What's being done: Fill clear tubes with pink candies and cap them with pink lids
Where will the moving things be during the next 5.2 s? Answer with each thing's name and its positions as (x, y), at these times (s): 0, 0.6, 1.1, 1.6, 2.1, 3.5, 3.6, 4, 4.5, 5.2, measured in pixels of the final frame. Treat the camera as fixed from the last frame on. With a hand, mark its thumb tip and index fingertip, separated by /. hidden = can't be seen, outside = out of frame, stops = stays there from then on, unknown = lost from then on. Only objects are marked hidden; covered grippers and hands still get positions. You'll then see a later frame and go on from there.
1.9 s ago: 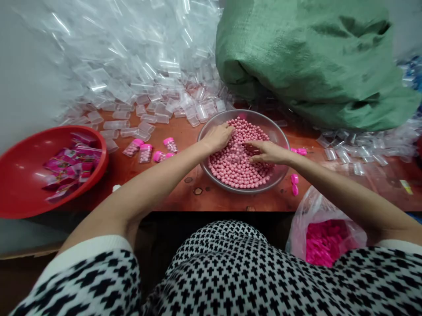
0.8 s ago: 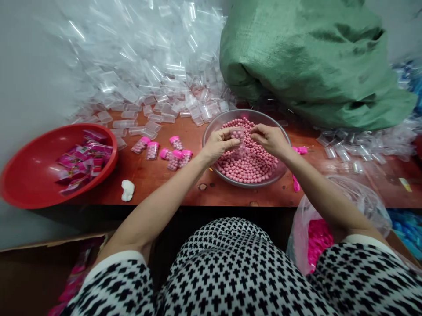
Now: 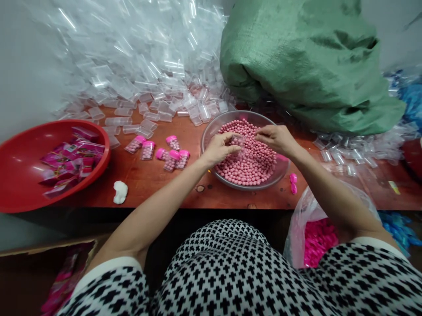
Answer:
clear candy tube: (238, 142) (242, 143) (249, 148) (249, 150) (248, 153) (249, 153) (249, 154) (243, 144) (207, 155) (170, 165)
pink lid: (293, 183) (293, 183) (299, 179) (303, 168) (254, 151) (251, 146) (250, 145) (245, 134) (210, 146) (176, 157)
clear candy tube: hidden hidden hidden hidden hidden hidden hidden hidden (238, 153) (249, 148)
left hand: (243, 150)/(244, 141) (250, 147)/(246, 139) (259, 153)/(252, 145) (257, 155)/(254, 148) (251, 158)/(255, 156) (247, 152)/(251, 147) (245, 152)/(250, 147) (242, 139)/(245, 136) unknown
right hand: (255, 138)/(253, 140) (295, 163)/(299, 168) (297, 174)/(294, 174) (295, 163)/(295, 159) (254, 155)/(250, 150) (253, 140)/(245, 146) (249, 142)/(244, 148) (245, 121)/(238, 141) (242, 156)/(240, 153) (251, 153)/(252, 145)

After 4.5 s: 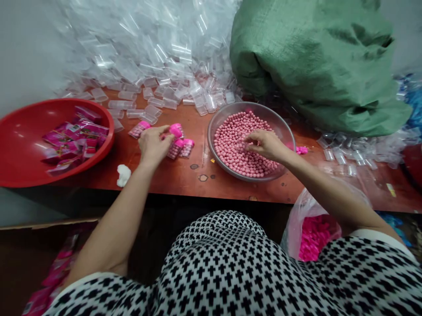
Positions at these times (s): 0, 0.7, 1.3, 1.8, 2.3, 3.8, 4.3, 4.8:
clear candy tube: (212, 144) (173, 153) stops
pink lid: (215, 135) (179, 146) stops
clear candy tube: (243, 145) (256, 139) (257, 147) (255, 141) (252, 142) (254, 144) (254, 142) (259, 150)
pink lid: hidden hidden (301, 149) (301, 149) (294, 152) (259, 138) (257, 136) (262, 142)
right hand: (247, 148)/(245, 145) (258, 144)/(259, 137) (259, 151)/(257, 146) (294, 141)/(289, 140) (286, 144)/(288, 144) (261, 144)/(251, 135) (260, 144)/(252, 130) (267, 138)/(257, 142)

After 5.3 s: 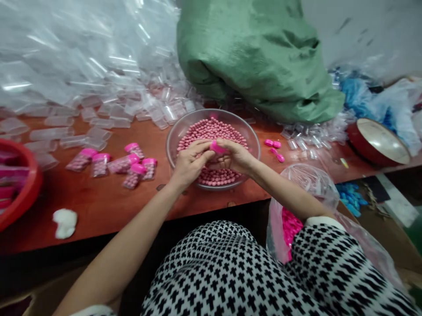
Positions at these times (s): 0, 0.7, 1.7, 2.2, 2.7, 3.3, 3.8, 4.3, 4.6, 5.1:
clear candy tube: (215, 156) (123, 167) stops
pink lid: (217, 147) (134, 158) stops
clear candy tube: hidden (212, 150) (219, 145) (223, 152) (213, 150) (214, 149) (213, 147) (215, 148) stops
pink lid: hidden hidden hidden hidden hidden hidden hidden (265, 152) (262, 159) (265, 172)
left hand: (218, 151)/(220, 147) (135, 154)/(133, 147) (219, 150)/(222, 145) (225, 156)/(224, 152) (221, 149)/(215, 146) (220, 146)/(217, 143) (218, 143)/(216, 140) (220, 144)/(214, 144) (222, 146)/(216, 144) (223, 147)/(217, 145)
right hand: (214, 141)/(212, 149) (275, 139)/(272, 133) (218, 157)/(223, 145) (224, 159)/(221, 150) (234, 150)/(234, 147) (268, 141)/(268, 140) (269, 137)/(268, 141) (268, 137)/(267, 136) (261, 161)/(259, 162) (271, 167)/(266, 164)

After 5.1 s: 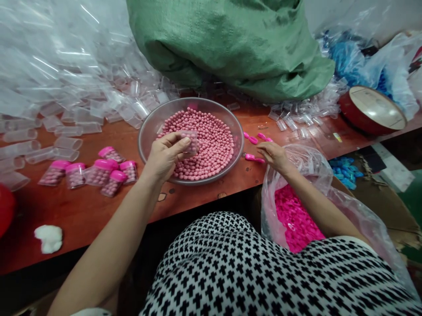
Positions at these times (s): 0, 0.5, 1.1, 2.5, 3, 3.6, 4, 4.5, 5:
clear candy tube: (189, 143) (188, 143) (192, 142) (199, 151) (196, 152) (92, 176) (97, 192) stops
pink lid: (253, 158) (250, 154) (242, 130) (199, 142) (196, 141) (97, 163) (104, 182) stops
left hand: (193, 139)/(190, 138) (193, 140)/(191, 138) (197, 147)/(200, 140) (198, 151)/(202, 145) (194, 147)/(200, 142) (93, 162)/(93, 157) (158, 139)/(163, 133) (184, 143)/(188, 137) (194, 148)/(196, 143)
right hand: (257, 152)/(252, 150) (250, 154)/(248, 155) (238, 139)/(235, 130) (200, 139)/(200, 140) (187, 133)/(190, 144) (243, 148)/(241, 148) (213, 137)/(210, 136) (187, 145)/(192, 135) (198, 147)/(194, 141)

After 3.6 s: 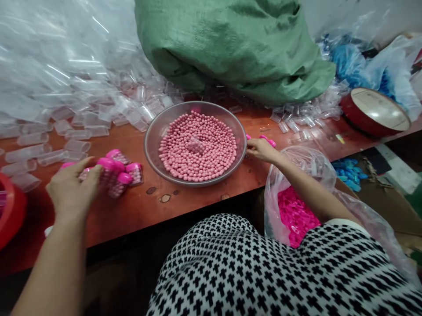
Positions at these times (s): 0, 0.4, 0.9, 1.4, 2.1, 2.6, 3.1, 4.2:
clear candy tube: (101, 177) (106, 192) stops
pink lid: (106, 164) (112, 183) stops
clear candy tube: (195, 145) (195, 145) (194, 138) (199, 144) (191, 146) (194, 145) (212, 142) (194, 149)
pink lid: hidden hidden hidden hidden (254, 141) (253, 136) (222, 131) (191, 143)
left hand: (103, 163)/(103, 159) (165, 141)/(170, 136) (189, 145)/(193, 140) (199, 150)/(201, 146) (195, 139)/(192, 140) (198, 142)/(194, 137) (212, 143)/(215, 137) (192, 150)/(195, 153)
right hand: (247, 151)/(244, 151) (217, 140)/(214, 139) (192, 147)/(197, 138) (203, 149)/(199, 144) (253, 123)/(248, 118) (257, 139)/(258, 137) (223, 135)/(219, 129) (196, 151)/(179, 135)

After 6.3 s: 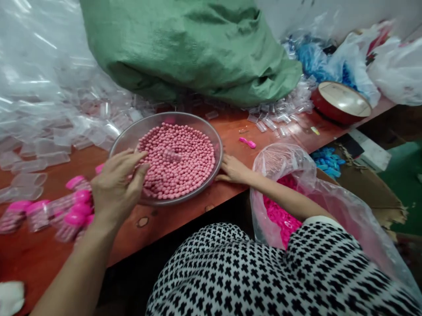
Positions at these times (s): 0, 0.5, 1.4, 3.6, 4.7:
clear candy tube: (92, 186) (104, 176) stops
bunch of empty clear tubes: hidden hidden (247, 113) (206, 145) (206, 145)
left hand: (148, 164)/(150, 152) (161, 169)/(168, 159) (179, 156)/(174, 142) (222, 135)/(215, 133) (230, 154)/(207, 127)
right hand: (216, 174)/(214, 164) (248, 142)/(247, 137) (246, 119)/(244, 111) (247, 140)/(245, 136) (234, 155)/(231, 134)

